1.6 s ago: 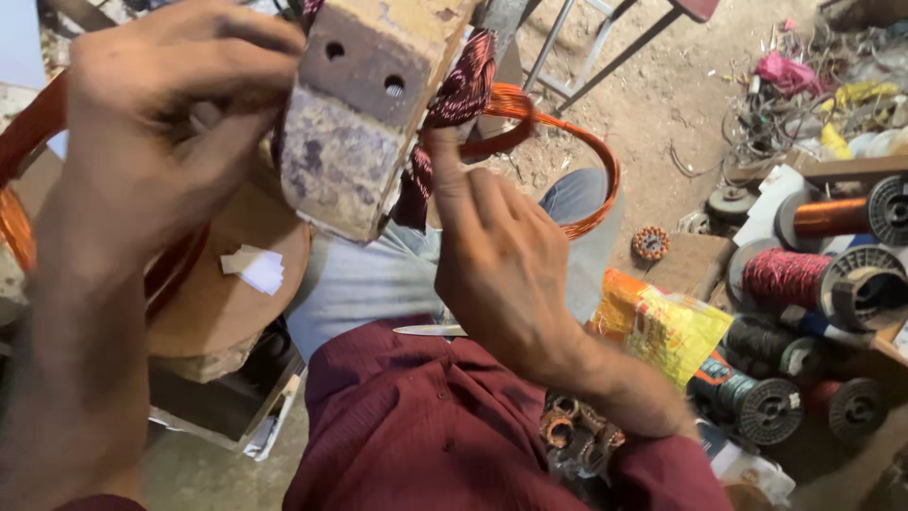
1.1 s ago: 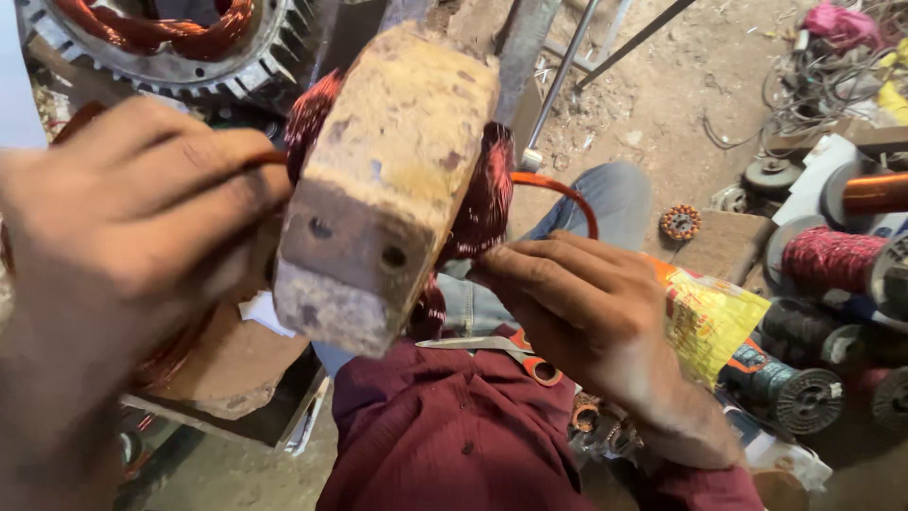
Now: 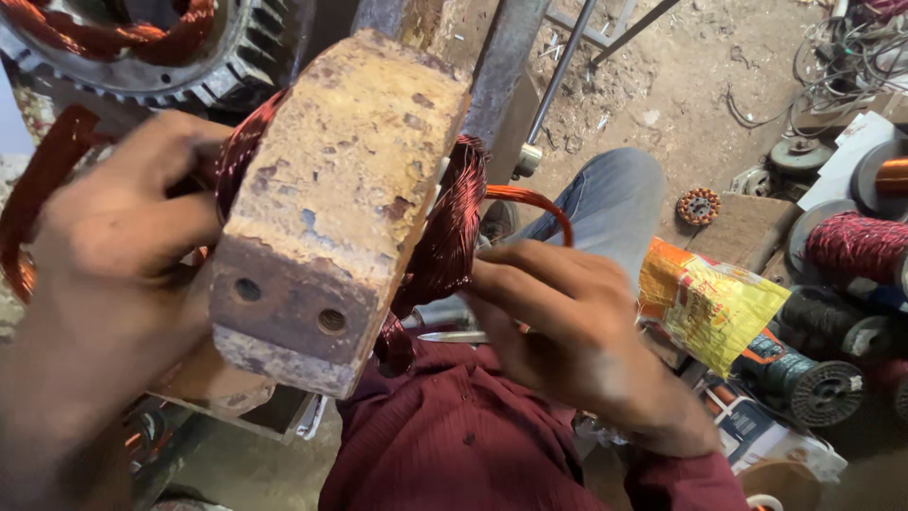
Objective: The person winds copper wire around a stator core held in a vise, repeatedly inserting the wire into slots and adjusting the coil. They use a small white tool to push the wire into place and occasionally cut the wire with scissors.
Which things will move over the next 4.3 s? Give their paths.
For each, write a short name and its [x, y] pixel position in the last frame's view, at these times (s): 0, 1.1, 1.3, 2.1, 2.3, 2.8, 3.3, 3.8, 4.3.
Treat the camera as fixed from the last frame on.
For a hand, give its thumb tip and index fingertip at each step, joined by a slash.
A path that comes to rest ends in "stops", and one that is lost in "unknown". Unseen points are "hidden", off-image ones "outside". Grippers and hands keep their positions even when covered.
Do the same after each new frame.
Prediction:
orange copper wire coil: [525, 202] [460, 230] [457, 236] [475, 264] [467, 256] [479, 205] [501, 223] [506, 199] [507, 211]
left hand: [295, 235]/[274, 205] [324, 150]/[299, 112] [348, 156]/[320, 121] [306, 158]/[289, 118] [316, 165]/[307, 114] [308, 160]/[288, 118] [336, 180]/[308, 140] [501, 252]/[460, 178] [453, 187]/[456, 179]
right hand: [473, 294]/[466, 270] [491, 189]/[486, 164] [489, 182]/[487, 159] [480, 152]/[560, 111] [466, 187]/[571, 72] [477, 258]/[481, 240] [641, 248]/[606, 207] [544, 160]/[543, 144] [560, 179]/[562, 158]

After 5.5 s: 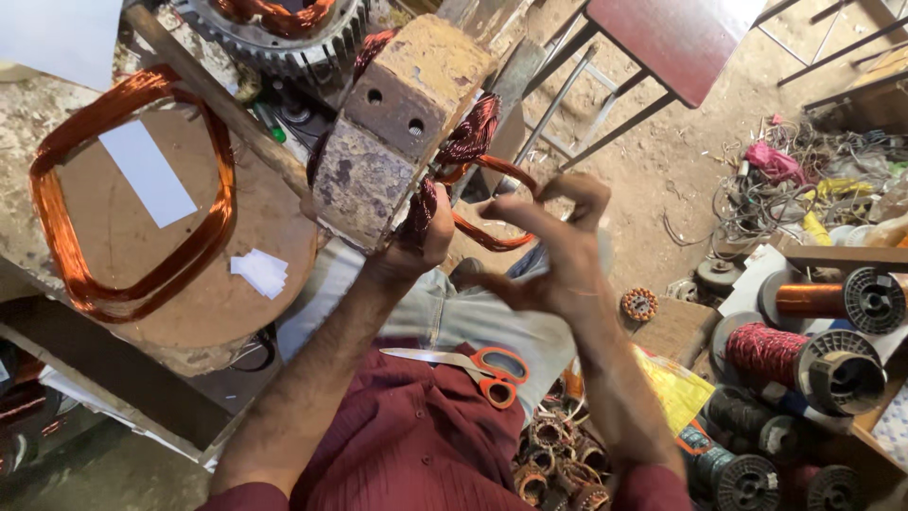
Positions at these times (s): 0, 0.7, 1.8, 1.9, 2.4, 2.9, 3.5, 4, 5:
orange copper wire coil: [485, 199] [513, 224] [471, 200] [467, 198] [467, 189] [473, 176] [415, 143] [359, 112] [359, 112]
small white insulation paper piece: hidden hidden hidden hidden hidden hidden hidden [268, 271] [355, 326]
left hand: [434, 174]/[442, 166] [438, 189]/[466, 172] [300, 177]/[325, 151] [285, 183]/[307, 149] [295, 192]/[317, 169] [317, 177]/[320, 137] [310, 204]/[324, 168] [261, 296]/[245, 272] [333, 322]/[334, 311]
right hand: [464, 282]/[485, 206] [588, 285]/[532, 191] [432, 236]/[451, 214] [426, 237]/[440, 209] [428, 227]/[434, 210] [422, 235]/[435, 207] [469, 251]/[452, 221] [334, 286]/[288, 268] [372, 337]/[369, 313]

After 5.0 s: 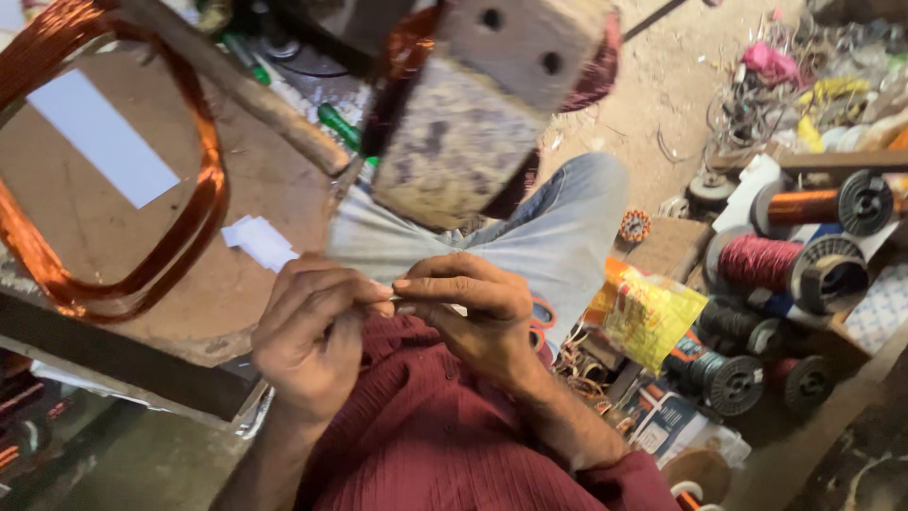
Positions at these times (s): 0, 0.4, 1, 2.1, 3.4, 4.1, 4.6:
small white insulation paper piece: [393, 295] [420, 296] hidden hidden hidden hidden hidden
left hand: [369, 293]/[371, 283] [392, 286]/[401, 283] [371, 67]/outside [374, 48]/[357, 23] [438, 136]/[439, 55] [442, 165]/outside [444, 134]/outside
right hand: [410, 303]/[407, 280] [436, 307]/[433, 280] [514, 202]/[522, 172] [505, 242]/[516, 220] [513, 124]/[530, 86] [496, 121]/[524, 79] [536, 96]/[544, 59]

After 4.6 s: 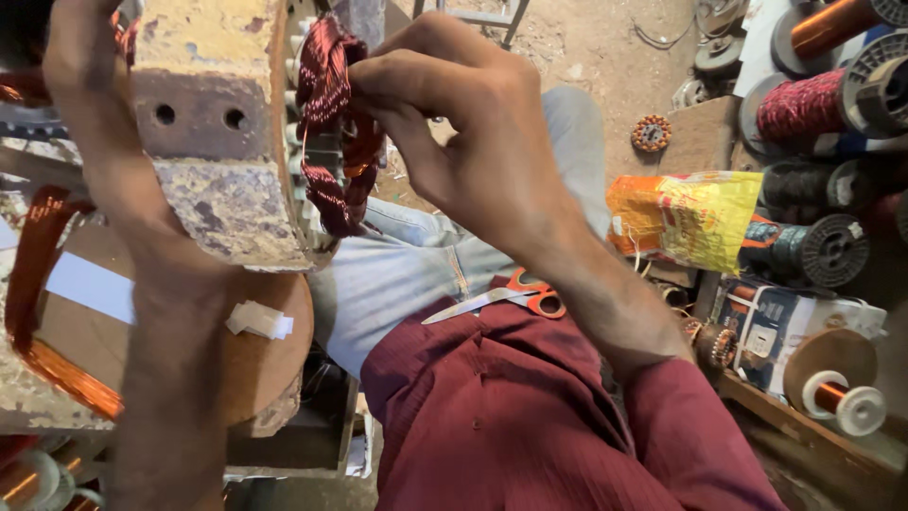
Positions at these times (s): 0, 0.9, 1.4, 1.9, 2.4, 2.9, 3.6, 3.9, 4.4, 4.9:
small white insulation paper piece: hidden hidden hidden hidden [282, 300] [353, 301] [380, 315] [372, 316] [361, 87] hidden
left hand: [321, 162]/[148, 18] [240, 100]/[164, 43] [225, 73]/[176, 38] unknown
right hand: [361, 93]/[337, 61] [364, 116]/[352, 73] [360, 97]/[357, 25] [419, 96]/[442, 46] [341, 295]/[302, 302] [384, 290]/[367, 277] [398, 319]/[383, 292] [411, 310]/[387, 299] [386, 109]/[384, 86] [367, 87]/[364, 72]

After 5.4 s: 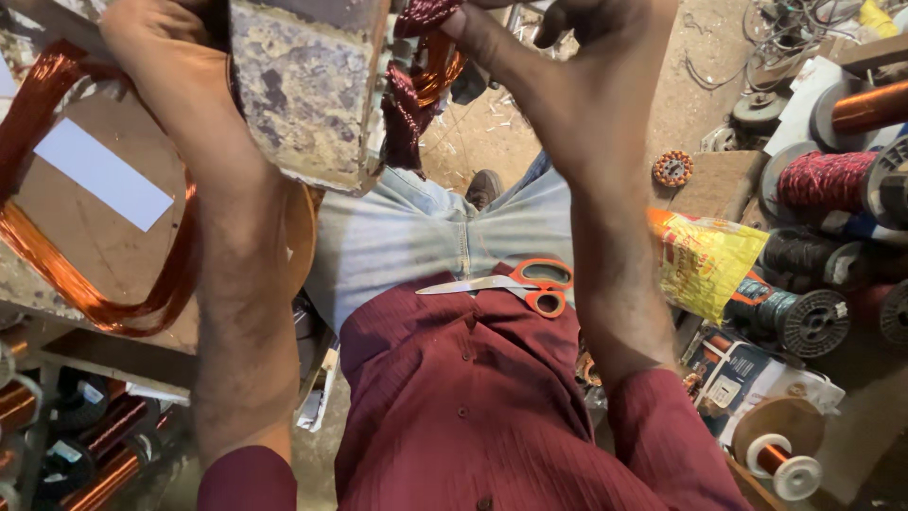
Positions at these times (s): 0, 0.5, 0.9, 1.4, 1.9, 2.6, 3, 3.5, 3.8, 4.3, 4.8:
yellow-painted stator core: [312, 85] [312, 85] [311, 36] [297, 54] outside [301, 62] outside outside outside outside outside
orange copper wire coil: [437, 68] [437, 68] [446, 51] [425, 64] [542, 21] [425, 137] [484, 23] hidden hidden hidden hidden
steel vise handle: hidden hidden outside [515, 5] [548, 18] [542, 24] [513, 10] outside outside outside outside
left hand: [233, 1]/outside [256, 27]/[277, 38] [276, 73]/[289, 97] [322, 232]/[171, 146] [262, 11]/outside [259, 157]/[256, 162] [345, 21]/[333, 41] outside [452, 17]/outside [291, 101]/[301, 18] [291, 68]/outside
right hand: [471, 22]/[500, 23] [485, 60]/[519, 12] outside outside [473, 99]/[504, 14] outside outside outside unknown

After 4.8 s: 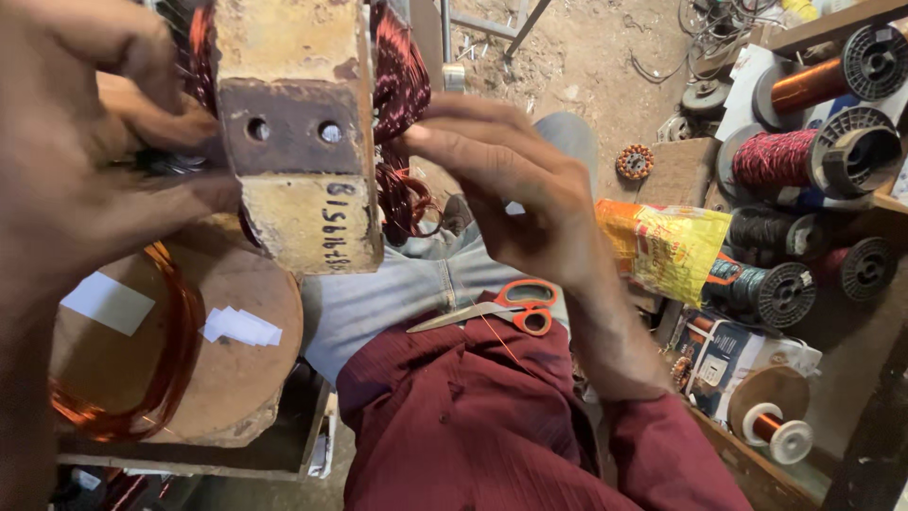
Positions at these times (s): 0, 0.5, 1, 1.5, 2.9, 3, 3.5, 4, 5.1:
left hand: [251, 173]/[183, 116] [292, 259]/[197, 146] [361, 244]/[182, 141] [360, 244]/[238, 256] [376, 248]/[192, 227] [364, 243]/[226, 256] [298, 293]/[154, 273] [410, 349]/[398, 316] [414, 293]/[416, 252]
right hand: [458, 175]/[423, 135] [430, 218]/[417, 185] [396, 253]/[423, 175] [389, 225]/[444, 186] [387, 247]/[439, 193] [386, 233]/[439, 196] [368, 290]/[381, 257] [427, 315]/[420, 296] [443, 247]/[444, 236]

